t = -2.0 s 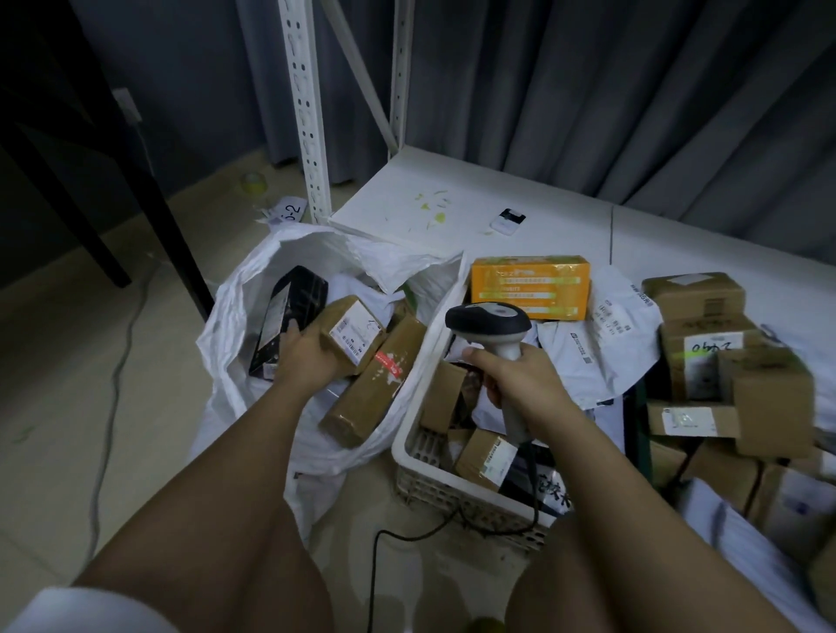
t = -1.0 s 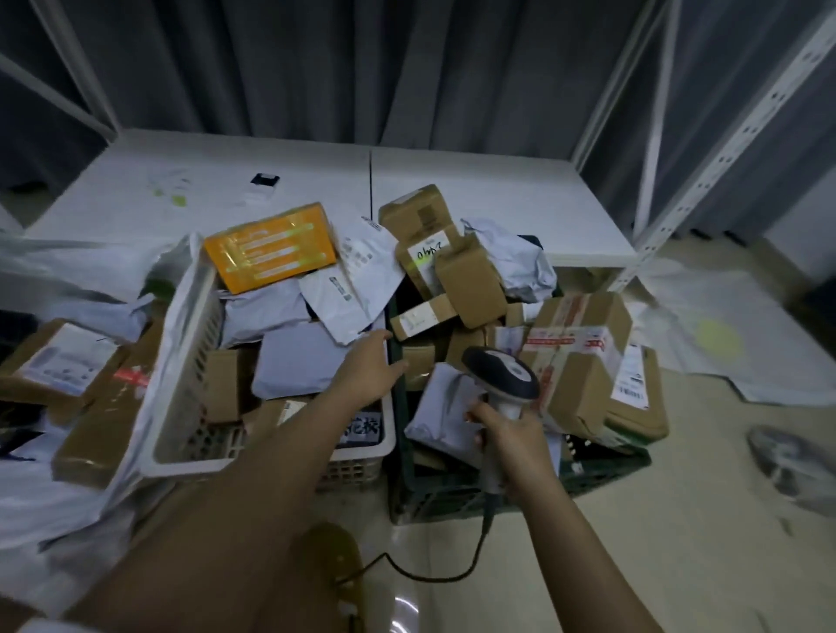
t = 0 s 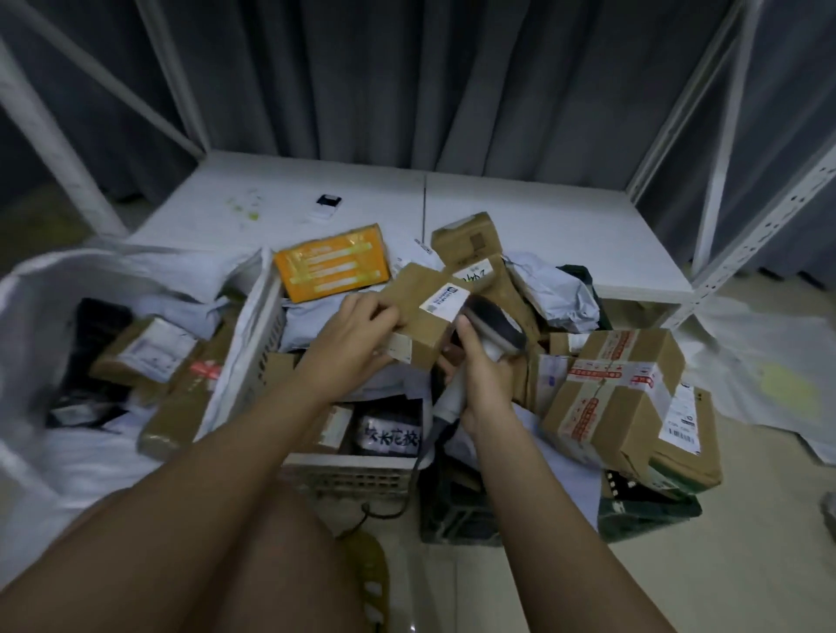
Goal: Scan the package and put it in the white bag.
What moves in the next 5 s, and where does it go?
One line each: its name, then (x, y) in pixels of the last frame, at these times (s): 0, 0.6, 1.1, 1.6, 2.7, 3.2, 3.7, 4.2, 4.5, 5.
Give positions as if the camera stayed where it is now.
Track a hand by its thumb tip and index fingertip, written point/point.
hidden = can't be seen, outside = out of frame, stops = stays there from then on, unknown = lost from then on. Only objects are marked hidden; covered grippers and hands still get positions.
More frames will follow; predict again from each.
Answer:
handheld barcode scanner: (486, 339) (187, 275) (194, 291) (244, 265) (164, 335) (189, 321) (203, 311) (289, 289) (354, 300) (355, 292)
flat cardboard box marked 4-3: (422, 313) (102, 305) (106, 319) (164, 327) (116, 336) (102, 340) (97, 333) (116, 322) stops
grey poly mailer with 010 label: (389, 380) (389, 380) (389, 380) (389, 380) (389, 380) (389, 380) (389, 380) (389, 380) (389, 380) (346, 365)
left hand: (390, 360)/(394, 326) (57, 281)/outside (55, 312)/(21, 312) (122, 358)/(102, 328) (94, 366)/(46, 362) (86, 367)/(38, 369) (82, 373)/(55, 343) (205, 347)/(204, 326) (300, 384)/(294, 387) (302, 382)/(302, 383)
right hand: (452, 317)/(454, 331) (133, 330)/(167, 294) (137, 310)/(176, 306) (196, 298)/(219, 287) (133, 365)/(173, 375) (157, 338)/(185, 355) (173, 326)/(190, 342) (261, 297)/(271, 309) (331, 311)/(338, 321) (334, 308)/(342, 315)

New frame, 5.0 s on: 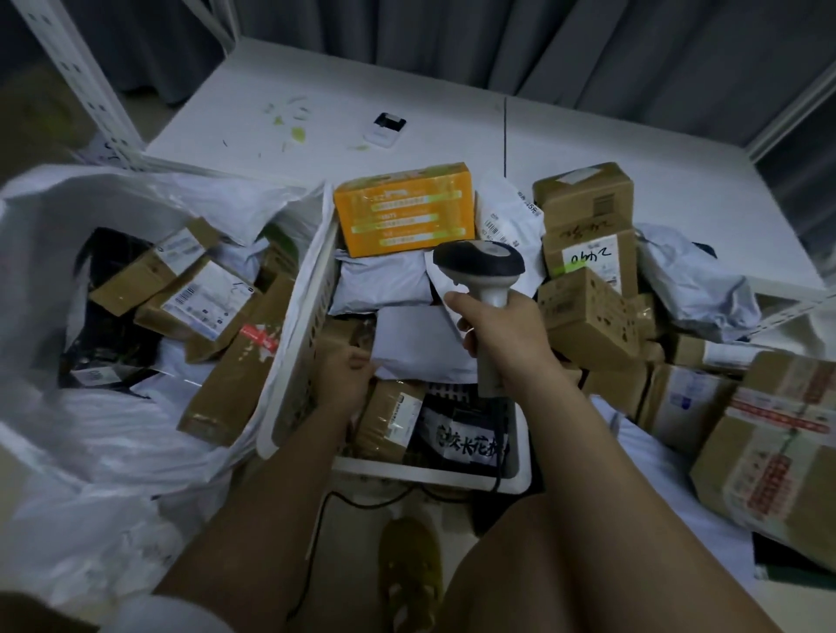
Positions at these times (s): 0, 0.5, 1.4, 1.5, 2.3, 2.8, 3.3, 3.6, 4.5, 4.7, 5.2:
handheld barcode scanner: (483, 275) (408, 270) (336, 237) (341, 239) (287, 320) (313, 289) (320, 293) (317, 295) (416, 290) (418, 291) (424, 283)
grey poly mailer with 010 label: (422, 345) (258, 392) (168, 325) (167, 315) (111, 275) (131, 239) (199, 275) (216, 275) (178, 306) stops
taped cardboard box with shipping label: (337, 337) (337, 337) (337, 337) (337, 337) (337, 337) (337, 337) (337, 337) (337, 337) (339, 351) (339, 348) (362, 336)
left hand: (371, 362)/(371, 364) (286, 270)/(277, 291) (192, 344)/(193, 305) (171, 328)/(168, 299) (97, 302)/(84, 291) (84, 294)/(53, 283) (144, 327)/(148, 306) (167, 331)/(186, 283) (364, 370)/(355, 362) (363, 373)/(345, 347) (365, 355)/(352, 328)
right hand: (452, 294)/(460, 304) (357, 323)/(376, 315) (249, 275)/(281, 271) (267, 264)/(303, 265) (257, 364)/(306, 379) (272, 324)/(311, 339) (281, 321)/(316, 339) (283, 327)/(315, 346) (379, 306)/(395, 321) (388, 309)/(406, 326) (395, 302)/(407, 316)

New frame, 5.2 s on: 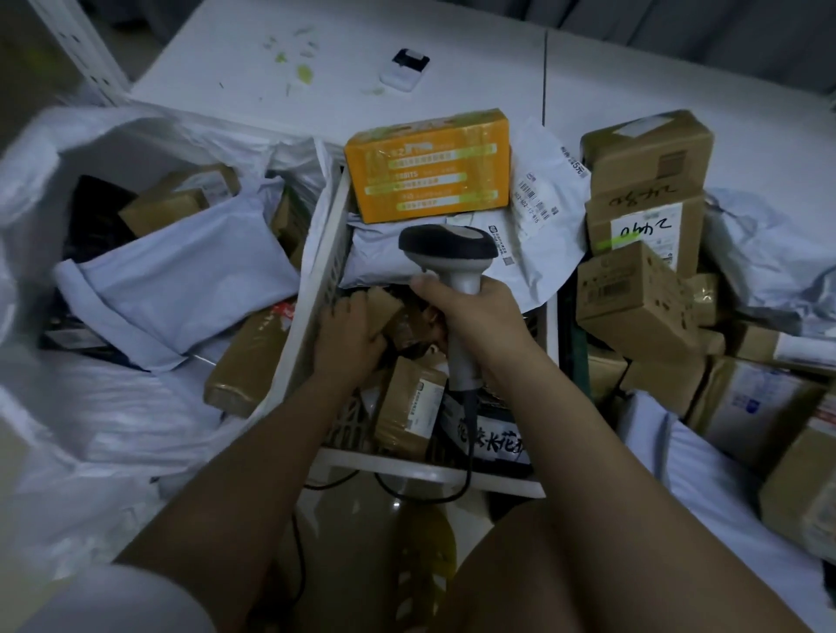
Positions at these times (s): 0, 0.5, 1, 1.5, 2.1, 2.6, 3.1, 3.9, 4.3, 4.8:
handheld barcode scanner: (452, 261) (456, 269) (343, 229) (363, 203) (370, 217) (261, 313) (280, 317) (305, 264) (318, 262) (485, 268)
taped cardboard box with shipping label: (375, 313) (298, 335) (99, 323) (64, 376) (118, 261) (82, 263) (100, 259) (68, 225) (96, 275) (91, 281)
left hand: (378, 335)/(364, 304) (305, 332)/(328, 258) (132, 275)/(176, 267) (135, 297)/(158, 259) (137, 306)/(99, 255) (99, 299)/(44, 251) (106, 299)/(54, 253) (82, 291)/(105, 220) (156, 318)/(185, 299) (368, 348)/(382, 330)
right hand: (415, 283)/(429, 301) (402, 222)/(403, 278) (261, 279)/(290, 269) (260, 234)/(295, 232) (279, 232)/(329, 222) (212, 379)/(273, 377) (240, 372)/(296, 381) (258, 287)/(291, 314) (274, 282)/(305, 312) (441, 281)/(459, 308)

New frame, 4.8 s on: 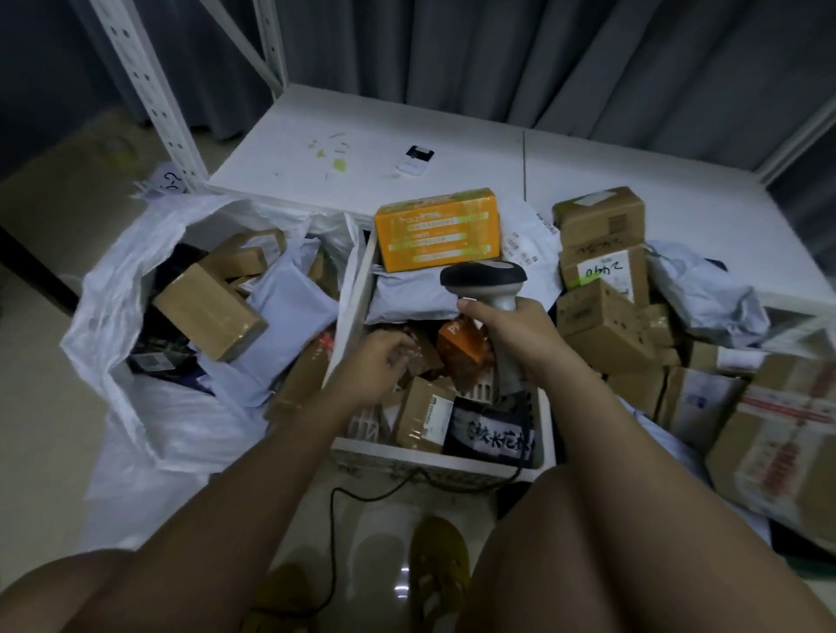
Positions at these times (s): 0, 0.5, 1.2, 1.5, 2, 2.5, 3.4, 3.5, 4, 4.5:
handheld barcode scanner: (487, 290) (490, 297) (470, 289) (400, 271) (390, 261) (344, 307) (386, 281) (384, 280) (420, 279) (540, 314)
small cardboard box with barcode labels: (425, 415) (433, 422) (377, 283) (304, 275) (296, 301) (252, 279) (240, 268) (248, 277) (274, 285) (263, 290)
left hand: (404, 356)/(413, 345) (441, 417)/(417, 408) (359, 292)/(329, 246) (289, 287)/(251, 257) (255, 291)/(225, 288) (218, 287)/(192, 291) (250, 290)/(217, 249) (254, 297)/(226, 260) (278, 307)/(271, 272) (501, 432)/(482, 396)
right hand: (459, 298)/(471, 317) (469, 309)/(476, 323) (434, 282)/(445, 303) (353, 276)/(359, 281) (344, 281)/(369, 273) (315, 340)/(348, 363) (355, 291)/(373, 316) (354, 290)/(372, 314) (392, 288)/(410, 313) (512, 323)/(521, 340)

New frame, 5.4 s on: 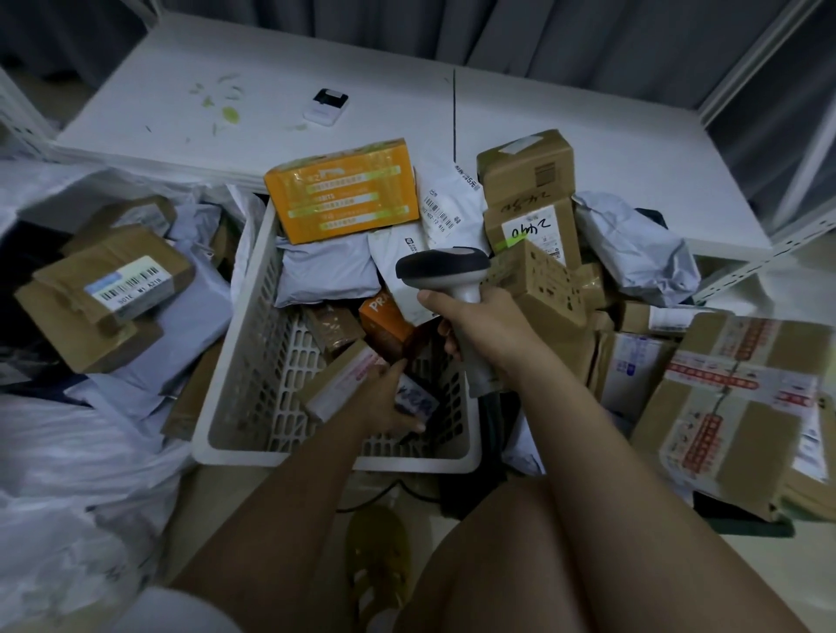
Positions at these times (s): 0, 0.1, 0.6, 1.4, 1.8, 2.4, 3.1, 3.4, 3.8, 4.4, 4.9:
handheld barcode scanner: (448, 281) (442, 282) (425, 287) (423, 261) (263, 236) (195, 249) (194, 238) (180, 245) (111, 299) (179, 269) (238, 266)
black box with white Chinese lettering: (413, 399) (403, 411) (414, 414) (281, 312) outside outside outside outside (11, 339) outside (64, 306)
left hand: (429, 426)/(404, 358) (431, 435)/(400, 350) (424, 453)/(411, 374) (284, 350)/(247, 264) outside outside outside/(52, 322) (74, 354)/(95, 333) (67, 346)/(55, 330) (46, 320)/(6, 304) (111, 385)/(60, 302)
right hand: (421, 290)/(436, 312) (416, 292)/(433, 315) (400, 300)/(416, 319) (377, 269)/(395, 278) (193, 282)/(233, 253) (110, 265)/(176, 260) (106, 287)/(155, 254) (113, 267)/(165, 243) (56, 348)/(107, 360) (126, 303)/(170, 327) (201, 298)/(219, 298)

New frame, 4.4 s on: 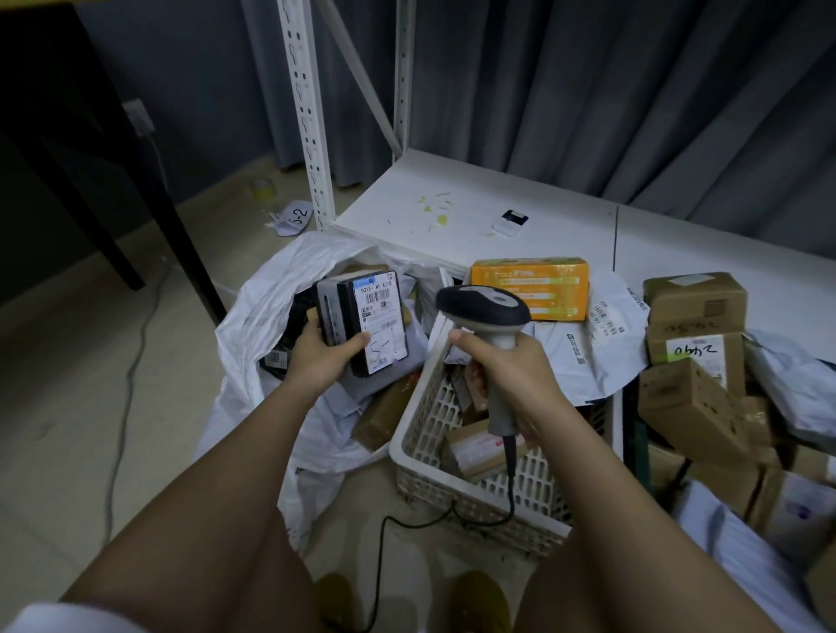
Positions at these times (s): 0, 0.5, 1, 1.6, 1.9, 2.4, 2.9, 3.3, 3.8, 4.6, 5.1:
handheld barcode scanner: (487, 321) (468, 326) (457, 310) (375, 327) (395, 326) (420, 335) (460, 327) (464, 328) (452, 344) (427, 313) (440, 308)
black box with white Chinese lettering: (362, 321) (369, 321) (359, 319) (282, 349) stops
large white woven bag: (313, 365) (313, 365) (313, 365) (316, 374) (313, 376) (293, 373) (309, 358) (308, 363) (309, 357) (298, 357) (305, 349)
left hand: (367, 332)/(338, 317) (358, 384)/(351, 323) (345, 366)/(348, 322) (308, 399)/(274, 393) (289, 364)/(287, 373) (196, 322)/(203, 332) (324, 351)/(338, 305) (377, 468)/(360, 444) (329, 379)/(317, 385) (324, 352)/(312, 365) (247, 275)/(253, 250)
right hand: (454, 333)/(468, 353) (441, 341)/(447, 344) (430, 325)/(434, 324) (350, 354)/(362, 345) (369, 351)/(381, 347) (393, 360)/(404, 358) (436, 343)/(444, 351) (440, 341)/(451, 346) (432, 363)/(439, 367) (402, 334)/(413, 333) (404, 329)/(424, 323)

